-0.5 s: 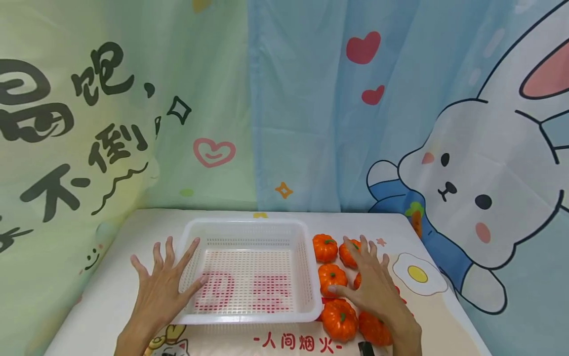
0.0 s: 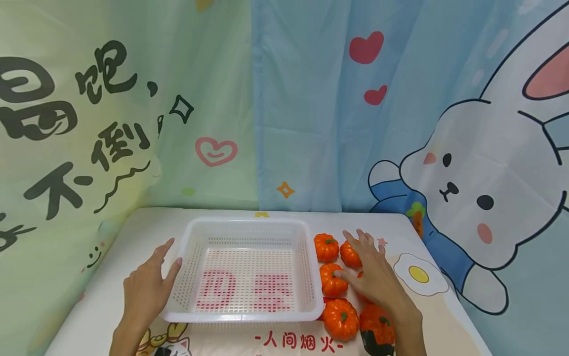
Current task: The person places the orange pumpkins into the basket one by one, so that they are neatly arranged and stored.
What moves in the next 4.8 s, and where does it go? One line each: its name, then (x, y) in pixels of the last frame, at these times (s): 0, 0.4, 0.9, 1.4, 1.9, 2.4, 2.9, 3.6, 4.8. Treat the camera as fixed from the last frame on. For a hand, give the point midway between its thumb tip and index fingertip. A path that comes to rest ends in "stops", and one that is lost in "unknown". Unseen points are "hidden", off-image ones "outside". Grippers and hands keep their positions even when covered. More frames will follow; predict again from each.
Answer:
right hand: (344, 249) (340, 244) (337, 242) (329, 240) stops

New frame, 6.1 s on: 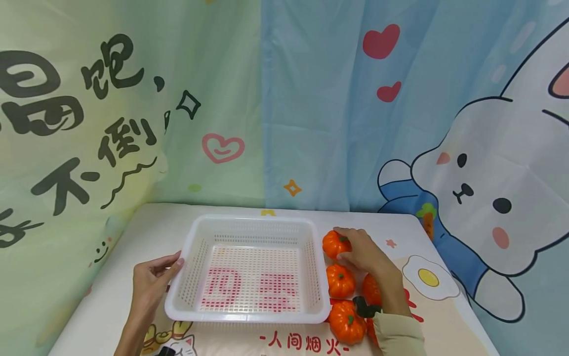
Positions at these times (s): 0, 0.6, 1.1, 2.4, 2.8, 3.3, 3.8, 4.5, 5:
small orange pumpkin: (336, 244) (343, 245) (343, 245) (336, 248) (332, 249) (325, 251) (315, 255) (308, 258) (301, 262)
right hand: (340, 241) (347, 242) (347, 243) (340, 245) (336, 246) (330, 248) (321, 252) (313, 255) (305, 259)

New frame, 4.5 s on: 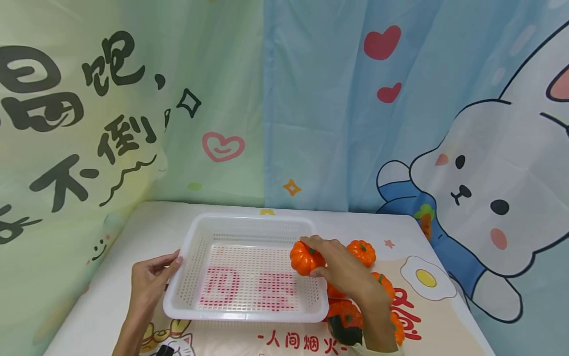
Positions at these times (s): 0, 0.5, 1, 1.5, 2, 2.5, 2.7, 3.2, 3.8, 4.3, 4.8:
small orange pumpkin: (307, 257) (300, 262) (290, 267) (285, 269) (280, 272) (273, 276) (269, 278) (261, 279) (251, 283) (244, 285) (235, 288)
right hand: (313, 254) (304, 258) (296, 264) (292, 266) (287, 268) (280, 273) (277, 274) (270, 276) (259, 278) (251, 281) (242, 286)

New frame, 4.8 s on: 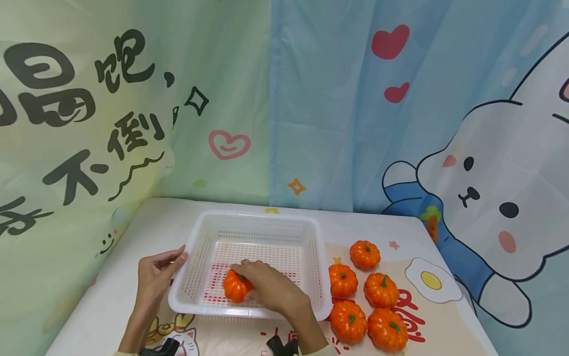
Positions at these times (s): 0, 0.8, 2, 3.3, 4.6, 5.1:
small orange pumpkin: (238, 285) (227, 289) (214, 290) stops
right hand: (245, 282) (236, 286) (225, 288) (219, 285) (238, 273) (251, 264)

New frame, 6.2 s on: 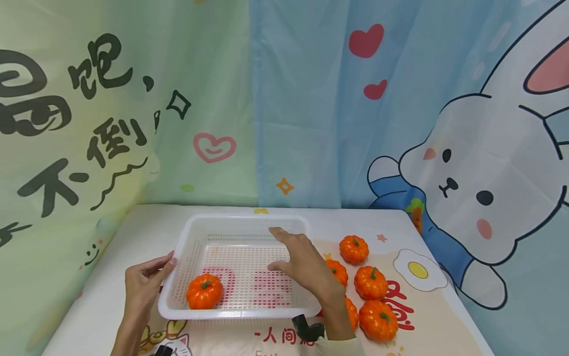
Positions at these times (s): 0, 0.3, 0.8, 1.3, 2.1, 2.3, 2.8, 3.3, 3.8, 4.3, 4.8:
right hand: (277, 245) (289, 241) (311, 238) (325, 236) (341, 240) (343, 240) (351, 240) (355, 241) (358, 242) stops

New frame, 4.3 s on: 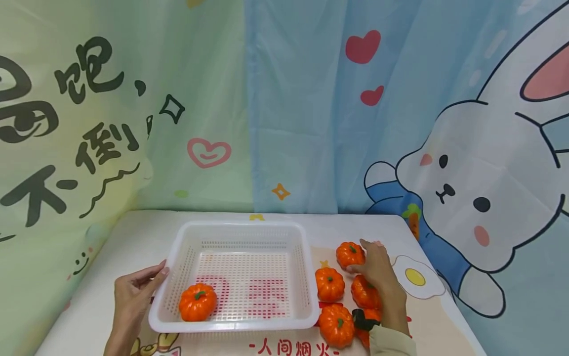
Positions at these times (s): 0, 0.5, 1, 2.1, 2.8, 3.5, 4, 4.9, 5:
small orange pumpkin: (350, 256) (350, 256) (349, 255) (349, 254) (350, 253) (348, 251) (342, 252) (319, 251) (317, 251)
right hand: (359, 251) (356, 251) (357, 252) (356, 250) (357, 249) (354, 248) (348, 248) (328, 247) (325, 247)

